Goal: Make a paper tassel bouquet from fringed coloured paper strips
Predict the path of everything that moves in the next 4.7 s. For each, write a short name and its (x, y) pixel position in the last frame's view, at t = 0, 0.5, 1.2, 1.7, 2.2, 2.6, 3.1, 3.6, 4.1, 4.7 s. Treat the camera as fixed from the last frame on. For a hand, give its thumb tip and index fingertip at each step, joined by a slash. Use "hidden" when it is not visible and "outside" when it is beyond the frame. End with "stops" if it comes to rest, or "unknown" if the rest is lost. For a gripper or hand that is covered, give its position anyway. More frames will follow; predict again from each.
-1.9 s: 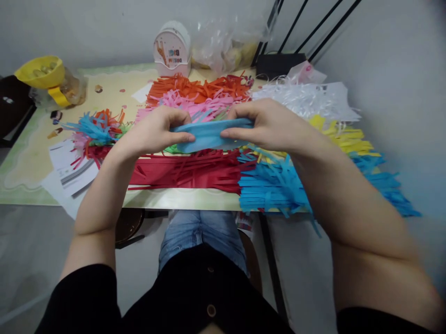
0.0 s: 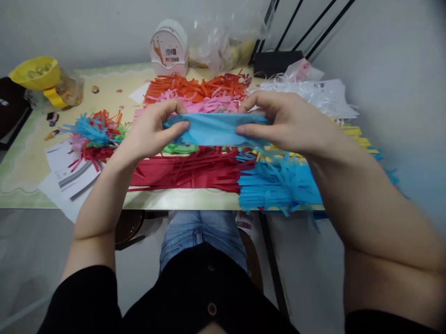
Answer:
blue fringed paper strip: (213, 129) (213, 128) (212, 133) (210, 128) (209, 127) (212, 126) (209, 133) (205, 136) (200, 127) (185, 125)
left hand: (188, 130)/(182, 125) (186, 130)/(187, 138) (206, 139)/(189, 148) (186, 128)/(188, 136) (195, 134)/(190, 132) (192, 130)/(193, 126) (191, 144)/(188, 148) (199, 134)/(199, 139) (198, 127)/(195, 123) (157, 102)/(158, 112)
right hand: (233, 131)/(237, 125) (241, 119)/(237, 131) (226, 133)/(231, 130) (231, 124)/(228, 125) (229, 129)/(226, 126) (227, 126)/(224, 119) (231, 136)/(226, 137) (225, 144)/(212, 142) (201, 132)/(202, 132) (222, 127)/(216, 128)

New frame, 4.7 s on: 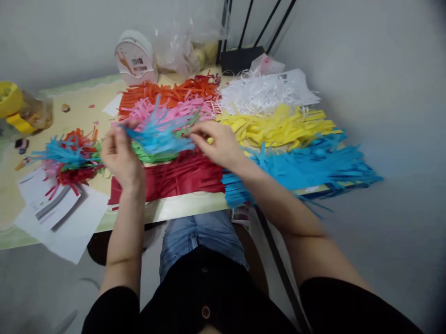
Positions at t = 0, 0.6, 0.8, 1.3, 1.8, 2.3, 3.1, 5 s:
blue fringed paper strip: (155, 140) (174, 153) (173, 161) (158, 164) (165, 158) (159, 162) (159, 167) (76, 151)
left hand: (120, 124)/(125, 132) (165, 137)/(160, 140) (172, 143)/(167, 144) (158, 146)/(154, 147) (172, 143)/(168, 145) (171, 150)/(172, 152) (173, 150)/(165, 152) (96, 119)/(95, 122)
right hand: (195, 135)/(190, 136) (247, 142)/(245, 144) (242, 133)/(240, 130) (216, 132)/(214, 132) (184, 139)/(186, 135) (169, 154)/(172, 148) (160, 156)/(169, 148) (322, 129)/(318, 120)

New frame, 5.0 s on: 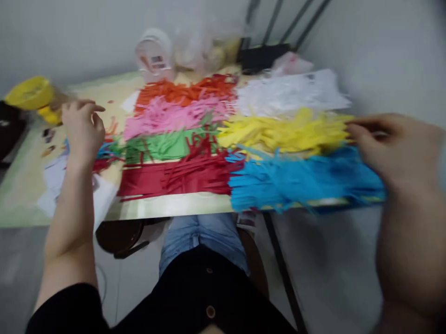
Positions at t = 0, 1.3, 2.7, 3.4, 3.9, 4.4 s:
yellow fringed paper strip: hidden (298, 126) (297, 114) (257, 111) (214, 107) (186, 118)
left hand: (114, 113)/(113, 116) (307, 141)/(304, 137) (303, 108)/(307, 104) unknown
right hand: (350, 136)/(347, 126) (309, 139)/(304, 138) (271, 143)/(265, 136) (263, 145)/(265, 141) (234, 122)/(232, 80) (205, 109)/(203, 108)

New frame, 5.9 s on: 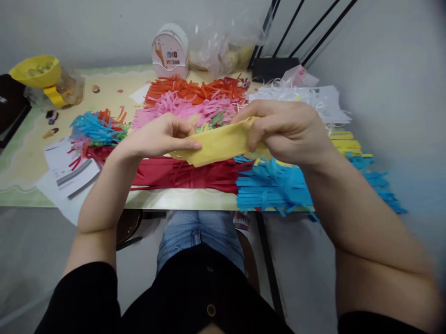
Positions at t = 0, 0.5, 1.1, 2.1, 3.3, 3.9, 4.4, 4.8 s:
yellow fringed paper strip: (218, 144) (207, 138) (212, 133) (215, 129) (216, 137) (214, 155) (196, 161) (188, 155)
left hand: (206, 153)/(187, 153) (191, 144)/(181, 142) (184, 132)/(185, 141) (186, 134)/(184, 138) (192, 141)/(189, 146) (204, 157)/(202, 161) (193, 163)/(191, 159) (180, 156)/(182, 154)
right hand: (263, 140)/(254, 155) (218, 140)/(229, 144) (246, 118)/(234, 134) (242, 124)/(235, 131) (243, 137)/(237, 138) (232, 165)/(221, 169) (196, 167)/(195, 167) (179, 157)/(176, 156)

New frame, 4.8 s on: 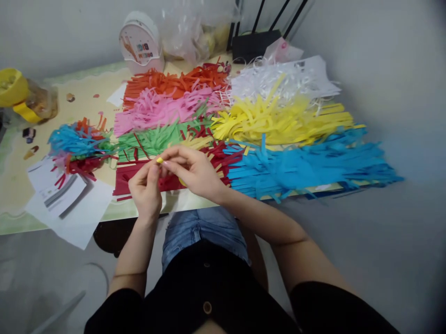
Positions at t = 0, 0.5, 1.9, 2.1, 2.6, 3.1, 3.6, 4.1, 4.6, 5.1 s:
yellow fringed paper strip: (167, 161) (167, 169) (182, 172) (179, 175) (180, 184) (180, 188) (175, 182) (47, 127) (89, 121) (89, 121)
left hand: (159, 164)/(163, 161) (138, 144)/(145, 150) (179, 156)/(182, 159) (178, 157)/(173, 162) (175, 162)/(170, 165) (179, 167)/(180, 166) (178, 169)/(179, 172) (82, 129)/(71, 137) (246, 129)/(248, 126) (274, 130)/(264, 121)
right hand: (156, 167)/(155, 165) (227, 140)/(223, 140) (176, 156)/(183, 154) (173, 159)/(178, 155) (167, 164)/(174, 161) (176, 166)/(176, 167) (166, 151)/(176, 148) (207, 156)/(202, 151) (312, 134)/(306, 135) (297, 136)/(291, 128)

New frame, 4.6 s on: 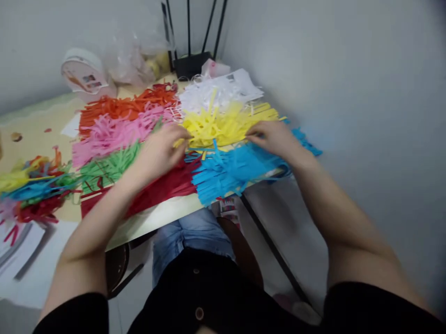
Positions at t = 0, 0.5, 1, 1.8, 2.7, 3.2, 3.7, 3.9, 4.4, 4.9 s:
yellow fringed paper strip: hidden (230, 128) (231, 126) (230, 127) (241, 89) (192, 119) (126, 160) (117, 159) (133, 160) (130, 170)
left hand: (188, 147)/(191, 143) (222, 137)/(213, 131) (227, 136)/(220, 131) (222, 129)/(223, 130) (243, 47)/(249, 44) unknown
right hand: (249, 136)/(246, 137) (242, 138)/(237, 132) (245, 132)/(240, 132) (237, 136)/(235, 138) unknown

